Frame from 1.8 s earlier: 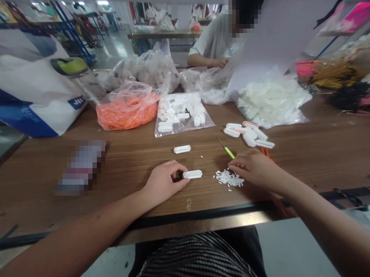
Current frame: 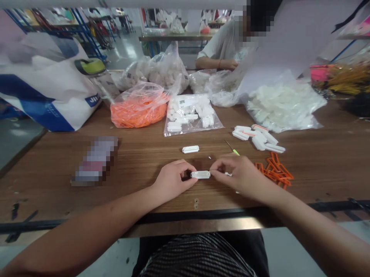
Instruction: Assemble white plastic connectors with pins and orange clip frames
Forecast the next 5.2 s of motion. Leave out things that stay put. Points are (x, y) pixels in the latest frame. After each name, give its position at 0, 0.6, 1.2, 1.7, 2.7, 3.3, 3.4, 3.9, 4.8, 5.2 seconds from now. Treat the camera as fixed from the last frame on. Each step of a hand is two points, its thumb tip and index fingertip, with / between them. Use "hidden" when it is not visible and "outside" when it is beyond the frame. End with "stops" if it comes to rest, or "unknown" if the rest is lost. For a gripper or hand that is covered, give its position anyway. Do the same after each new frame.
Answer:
right hand: (214, 171)/(215, 176) (196, 176)/(199, 182) (213, 155)/(210, 158) (205, 167)/(206, 171) (201, 178)/(199, 181) (197, 175)/(199, 180) (197, 175)/(199, 179) (199, 176)/(199, 181) (201, 177)/(203, 182) (202, 176)/(200, 181)

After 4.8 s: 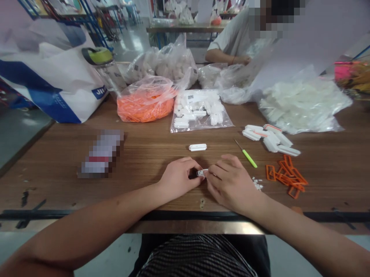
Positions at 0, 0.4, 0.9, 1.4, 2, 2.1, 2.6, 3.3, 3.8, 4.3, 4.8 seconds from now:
right hand: (208, 177)/(209, 181) (210, 175)/(207, 180) (206, 173)/(206, 178) (208, 174)/(204, 177) (208, 172)/(203, 176) (211, 172)/(204, 174) (208, 176)/(209, 181) (225, 164)/(219, 165) (244, 170)/(244, 176) (246, 172)/(247, 176) (206, 172)/(209, 176)

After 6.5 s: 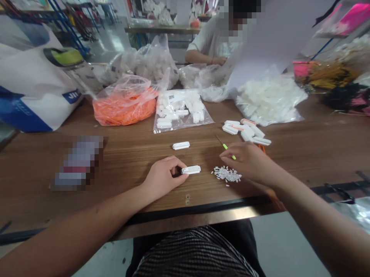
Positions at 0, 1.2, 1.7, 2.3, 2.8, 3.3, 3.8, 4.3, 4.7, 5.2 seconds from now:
right hand: (222, 160)/(220, 166) (192, 168)/(195, 171) (190, 173)/(196, 177) (204, 164)/(202, 169) (224, 164)/(226, 171) (204, 166)/(206, 170) (191, 168)/(195, 173) (206, 164)/(204, 167) (229, 166)/(230, 173) (227, 163)/(233, 170)

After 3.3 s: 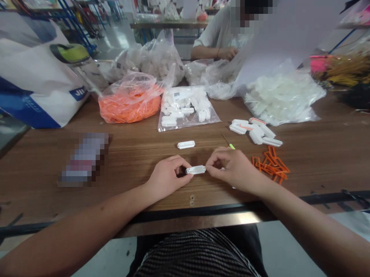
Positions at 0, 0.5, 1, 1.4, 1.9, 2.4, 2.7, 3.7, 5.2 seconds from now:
right hand: (210, 166)/(212, 171) (196, 168)/(200, 172) (213, 164)/(209, 167) (236, 167)/(237, 174) (234, 163)/(240, 171) (234, 164)/(235, 170) (228, 165)/(230, 169) (199, 167)/(198, 172) (203, 165)/(203, 170)

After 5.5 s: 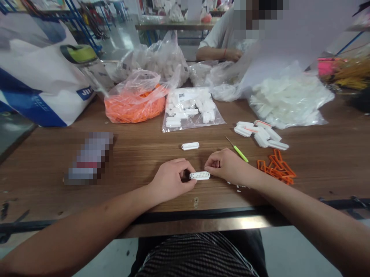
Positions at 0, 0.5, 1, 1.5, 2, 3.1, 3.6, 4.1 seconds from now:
right hand: (208, 167)/(208, 172) (203, 171)/(205, 176) (201, 170)/(205, 177) (206, 173)/(202, 175) (202, 176)/(202, 180) (230, 164)/(232, 171) (230, 163)/(230, 169) (216, 163)/(215, 169)

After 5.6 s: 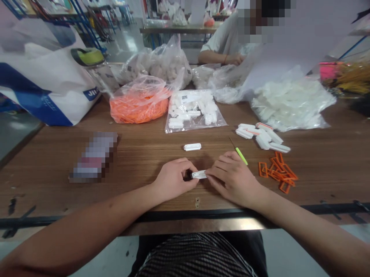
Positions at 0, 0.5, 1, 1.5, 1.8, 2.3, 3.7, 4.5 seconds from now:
right hand: (209, 173)/(208, 178) (207, 175)/(207, 179) (212, 173)/(206, 174) (237, 169)/(237, 175) (239, 169)/(239, 176) (231, 168)/(233, 173) (230, 167)/(231, 174) (209, 170)/(210, 176)

